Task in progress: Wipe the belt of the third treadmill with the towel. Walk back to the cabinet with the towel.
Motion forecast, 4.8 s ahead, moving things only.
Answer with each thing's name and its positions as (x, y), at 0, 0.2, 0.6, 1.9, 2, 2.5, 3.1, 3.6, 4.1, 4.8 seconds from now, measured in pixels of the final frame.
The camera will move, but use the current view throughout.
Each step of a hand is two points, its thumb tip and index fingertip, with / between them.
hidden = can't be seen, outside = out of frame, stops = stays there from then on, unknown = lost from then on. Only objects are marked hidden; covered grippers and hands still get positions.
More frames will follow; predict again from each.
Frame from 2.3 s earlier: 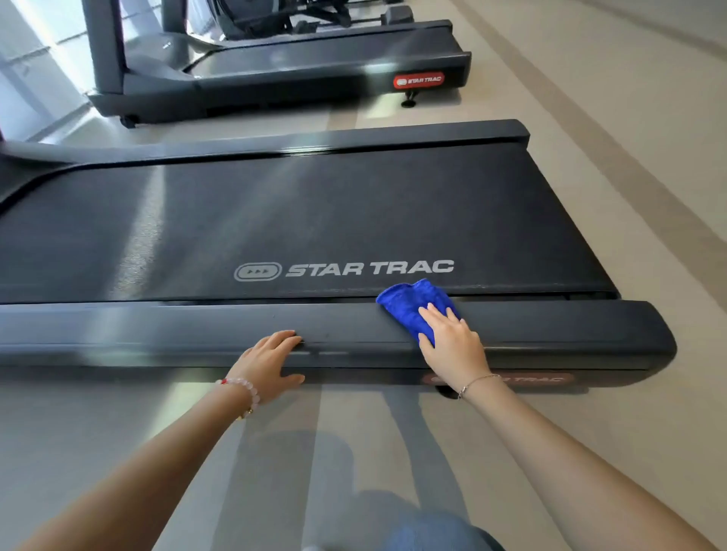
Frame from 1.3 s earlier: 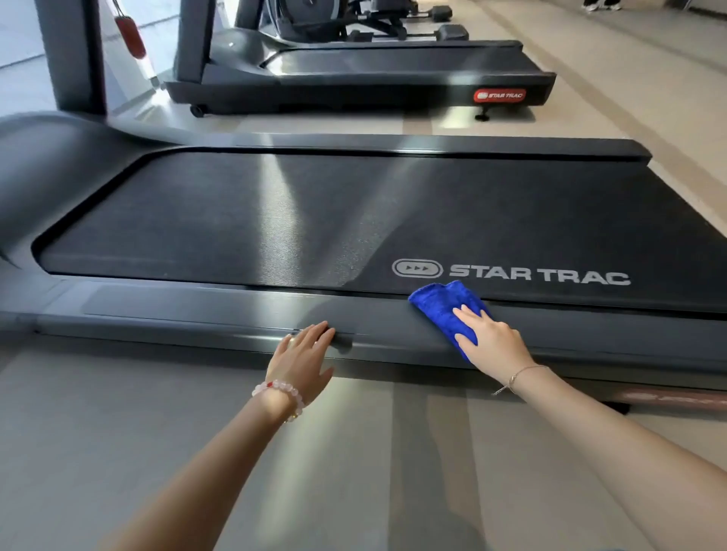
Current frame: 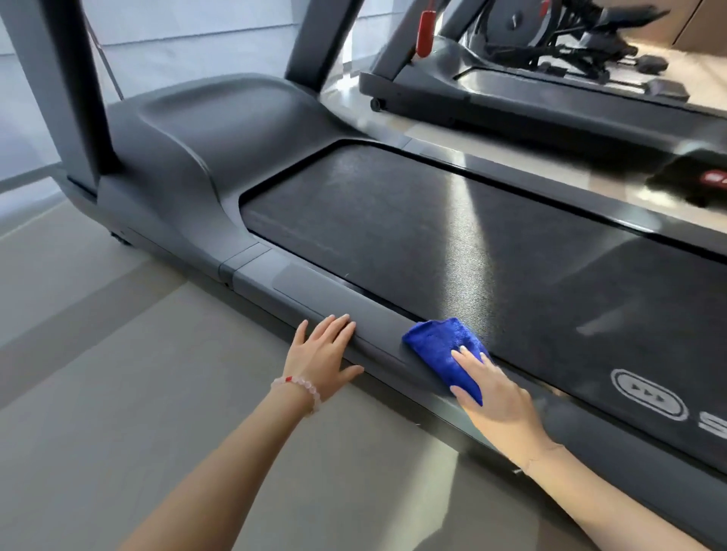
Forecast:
blue towel: (448, 352) (397, 325) (321, 281) (356, 311) (388, 325) (598, 417) (694, 484) (633, 459) outside hidden
left hand: (365, 360)/(355, 313) (332, 343)/(321, 300) (270, 302)/(256, 267) (316, 338)/(314, 299) (339, 348)/(337, 308) (461, 420)/(474, 381) (533, 468)/(546, 432) (525, 477)/(532, 434) (597, 518)/(595, 470) outside
right hand: (453, 382)/(451, 347) (401, 351)/(400, 319) (326, 304)/(325, 275) (370, 336)/(364, 308) (401, 352)/(395, 322) (616, 459)/(612, 422) (708, 529)/(707, 483) (649, 499)/(641, 452) outside unknown

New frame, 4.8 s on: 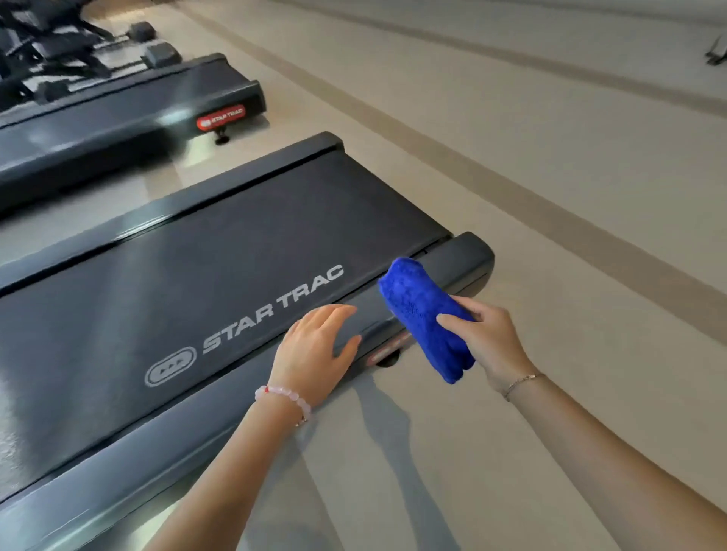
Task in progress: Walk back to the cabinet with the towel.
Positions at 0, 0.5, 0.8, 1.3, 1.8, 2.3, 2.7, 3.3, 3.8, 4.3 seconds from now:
blue towel: (427, 318) outside hidden hidden hidden hidden outside outside outside outside
left hand: (354, 334)/(352, 309) outside unknown
right hand: (447, 324)/(437, 319) outside unknown

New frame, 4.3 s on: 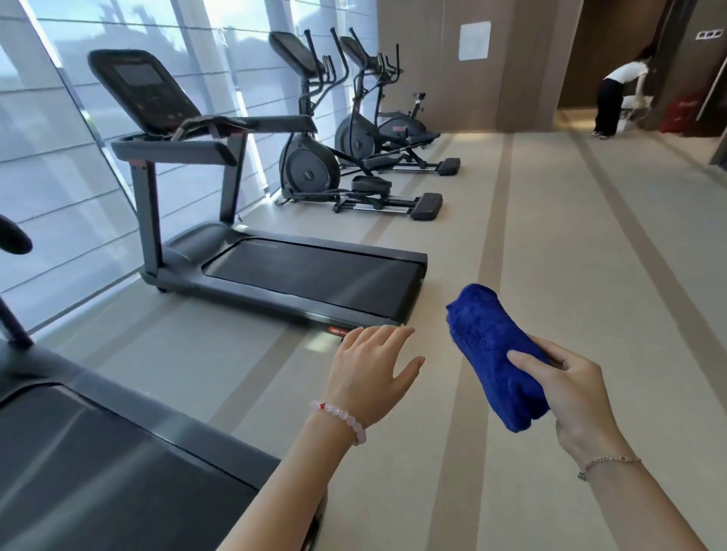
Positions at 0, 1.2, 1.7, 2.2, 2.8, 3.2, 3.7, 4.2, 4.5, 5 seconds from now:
blue towel: (498, 356) (495, 183) (507, 164) (550, 137) (568, 121) (578, 110) (601, 95) (614, 94) (618, 88) (631, 87)
left hand: (424, 355)/(411, 331) (466, 178)/(459, 177) (484, 157)/(478, 158) (528, 138)/(523, 137) (545, 118)/(544, 117) (556, 105)/(556, 107) (582, 93)/(581, 95) (596, 92)/(596, 94) (603, 87)/(604, 89) (618, 86)/(620, 88)
right hand: (510, 355)/(508, 335) (500, 182)/(500, 174) (511, 163)/(512, 156) (555, 137)/(555, 129) (573, 120)/(573, 116) (582, 110)/(583, 106) (604, 96)/(604, 92) (617, 95)/(616, 92) (621, 89)/(621, 85) (634, 87)/(635, 83)

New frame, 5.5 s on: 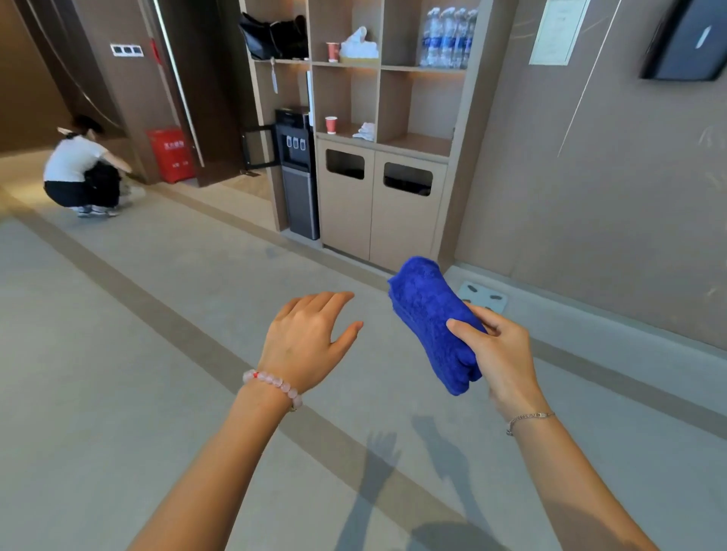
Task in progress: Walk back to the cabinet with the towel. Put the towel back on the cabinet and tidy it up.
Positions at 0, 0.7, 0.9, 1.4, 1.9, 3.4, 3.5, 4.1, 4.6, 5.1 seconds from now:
blue towel: (436, 323) (381, 202) (387, 192) (409, 152) (410, 142) (430, 132) (427, 136) (420, 137) (422, 144) (418, 144)
left hand: (360, 320)/(347, 298) (338, 191)/(340, 189) (348, 181)/(349, 180) (381, 153)/(381, 153) (387, 141)/(388, 141) (413, 129)/(413, 132) (413, 130)/(413, 134) (412, 137)/(414, 137) (422, 151)/(424, 145) (413, 140)/(413, 138)
right hand: (450, 324)/(449, 312) (393, 207)/(394, 195) (396, 195)/(400, 186) (417, 156)/(417, 148) (417, 146)/(417, 139) (432, 134)/(435, 131) (429, 137)/(432, 135) (428, 137)/(429, 136) (434, 145)/(433, 144) (422, 146)/(428, 146)

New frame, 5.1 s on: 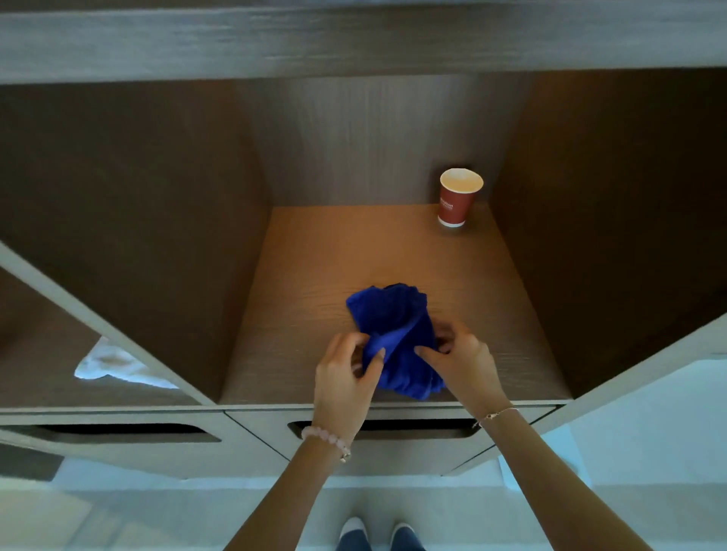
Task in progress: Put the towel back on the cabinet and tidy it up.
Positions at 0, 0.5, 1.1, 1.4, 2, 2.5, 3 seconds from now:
blue towel: (395, 339) (374, 346) (377, 348) (377, 341) (384, 336) (383, 335) (395, 312)
left hand: (382, 350)/(377, 343) (327, 366)/(302, 356) (348, 318)/(326, 321) (352, 311)/(348, 306) (342, 308)/(326, 287) (362, 357)/(358, 331) (378, 336)/(376, 297)
right hand: (415, 344)/(425, 321) (417, 339)/(422, 335) (402, 323)/(415, 305) (412, 313)/(413, 301) (438, 312)/(448, 284) (398, 356)/(403, 330) (411, 332)/(411, 297)

